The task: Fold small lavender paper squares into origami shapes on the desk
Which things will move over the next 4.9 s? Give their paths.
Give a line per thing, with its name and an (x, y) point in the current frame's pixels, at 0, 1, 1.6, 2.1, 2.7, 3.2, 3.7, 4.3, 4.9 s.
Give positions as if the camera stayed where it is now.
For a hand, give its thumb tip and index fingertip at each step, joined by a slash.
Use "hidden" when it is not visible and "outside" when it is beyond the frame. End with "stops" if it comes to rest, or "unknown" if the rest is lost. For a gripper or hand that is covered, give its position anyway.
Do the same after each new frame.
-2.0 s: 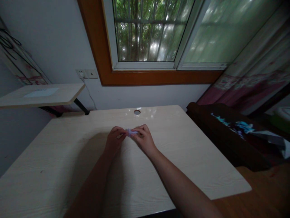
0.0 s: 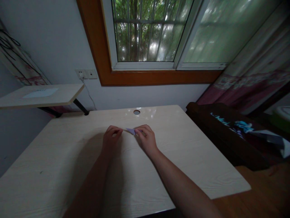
left hand: (122, 130)/(122, 131) (127, 135)/(127, 136) (126, 133)/(126, 134) (122, 131)/(122, 133) (125, 132)/(126, 130) (126, 133)/(127, 132) (125, 132)/(125, 130) (127, 133)/(127, 133) (128, 135)/(129, 134)
right hand: (137, 131)/(135, 131) (134, 134)/(133, 134) (134, 133)/(133, 131) (138, 130)/(136, 131) (136, 130)/(135, 131) (136, 131)/(134, 132) (134, 132)/(132, 132) (133, 134)/(132, 133) (132, 135)/(130, 135)

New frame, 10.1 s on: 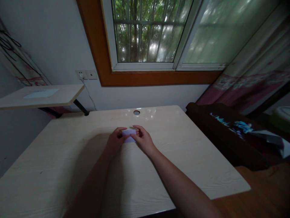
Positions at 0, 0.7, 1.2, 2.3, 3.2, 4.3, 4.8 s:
left hand: (128, 135)/(126, 130) (125, 133)/(125, 135) (123, 131)/(125, 134) (128, 135)/(126, 139) (125, 132)/(124, 137) (128, 135)/(128, 130) (128, 135)/(129, 130)
right hand: (132, 135)/(133, 127) (137, 131)/(138, 125) (133, 133)/(133, 134) (133, 133)/(133, 136) (136, 131)/(137, 137) (132, 136)/(131, 129) (131, 136)/(131, 129)

